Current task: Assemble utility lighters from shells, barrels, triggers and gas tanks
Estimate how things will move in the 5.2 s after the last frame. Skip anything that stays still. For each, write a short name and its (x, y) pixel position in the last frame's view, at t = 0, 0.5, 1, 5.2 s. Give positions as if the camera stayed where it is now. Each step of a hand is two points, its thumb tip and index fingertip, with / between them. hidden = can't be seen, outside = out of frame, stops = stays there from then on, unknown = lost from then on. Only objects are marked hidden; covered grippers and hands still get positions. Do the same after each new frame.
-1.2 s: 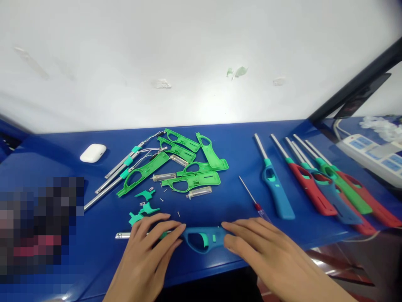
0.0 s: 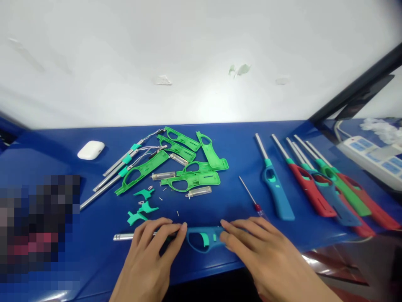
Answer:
blue lighter shell cover: (213, 237) (211, 239) (209, 241) (205, 233)
blue lighter body with metal barrel: (192, 237) (189, 238) (186, 241) (184, 238)
left hand: (163, 244)/(188, 228) (153, 246)/(165, 230) (162, 246)/(176, 233) (164, 229)/(167, 219)
right hand: (242, 239)/(220, 238) (235, 244)/(215, 227) (230, 249)/(214, 227) (232, 250)/(223, 226)

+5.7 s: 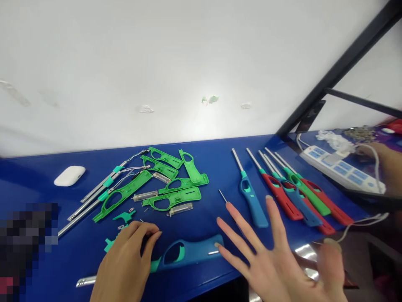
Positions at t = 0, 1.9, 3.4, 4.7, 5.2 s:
blue lighter shell cover: (188, 253) (198, 253) (189, 252) stops
red and purple screwdriver: hidden (258, 262) hidden (239, 252) (240, 249)
small screw: (161, 233) (210, 247) hidden hidden hidden
left hand: (156, 230)/(157, 233) (202, 245)/(209, 247) (220, 243)/(231, 239) stops
right hand: (343, 251)/(265, 194) (253, 262)/(254, 265) unknown

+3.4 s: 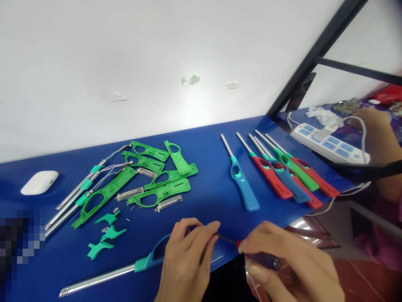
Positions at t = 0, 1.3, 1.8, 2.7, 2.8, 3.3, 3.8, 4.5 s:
red and purple screwdriver: hidden (222, 248) (224, 243) (219, 242) (218, 239) (220, 235) (219, 237) (222, 239)
left hand: (210, 234)/(221, 227) (209, 233)/(218, 230) (210, 233)/(218, 228) (211, 234)/(215, 211) (212, 234)/(215, 210) (212, 232)/(215, 211) stops

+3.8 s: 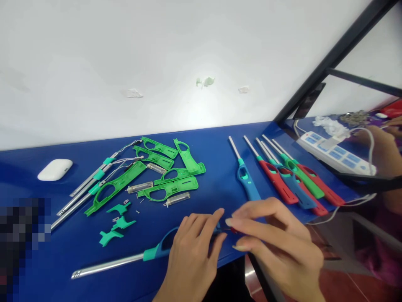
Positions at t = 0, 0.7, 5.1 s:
blue lighter shell cover: (187, 237) (188, 238) (256, 192)
blue lighter body with metal barrel: (164, 246) (164, 246) (248, 178)
red and purple screwdriver: (234, 230) (236, 231) (206, 200)
green lighter shell half: (169, 188) (169, 188) (174, 247)
metal barrel with teal collar and wires: (84, 198) (84, 198) (102, 283)
left hand: (220, 229)/(225, 210) (219, 229)/(223, 211) outside/(97, 292)
right hand: (242, 234)/(233, 223) (240, 226)/(231, 230) (190, 247)/(190, 246)

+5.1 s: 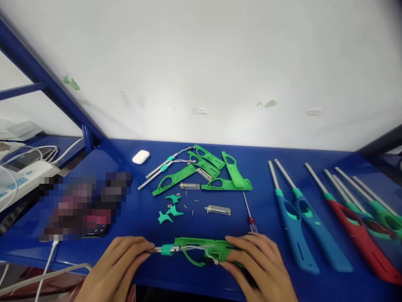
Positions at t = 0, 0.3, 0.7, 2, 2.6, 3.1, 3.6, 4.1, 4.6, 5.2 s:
metal barrel with teal collar and wires: (157, 249) (159, 244) (157, 244) stops
left hand: (137, 264)/(154, 254) (152, 251)/(162, 238) (170, 245)/(176, 242) (161, 251)/(175, 240) (168, 240)/(170, 238) (158, 248)/(176, 235) (165, 247)/(176, 235) (172, 249)/(185, 235) (178, 246)/(190, 236) (178, 249)/(191, 237)
right hand: (229, 259)/(228, 258) (229, 259)/(228, 263) (229, 261)/(227, 261) (227, 257)/(227, 260) (229, 257)/(227, 259) (229, 256)/(228, 258) (229, 257)/(228, 259) (221, 265)/(219, 253) (221, 252)/(212, 253) (221, 251)/(212, 251)

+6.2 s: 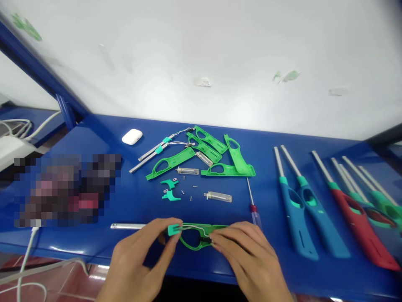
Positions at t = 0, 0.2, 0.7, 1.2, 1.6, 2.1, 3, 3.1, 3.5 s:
teal trigger: (174, 229) (181, 240) (190, 236) (196, 245) (194, 236) stops
left hand: (177, 233)/(179, 225) (178, 242)/(186, 229) (173, 251)/(193, 242) (186, 262)/(194, 243) (176, 257)/(193, 252) unknown

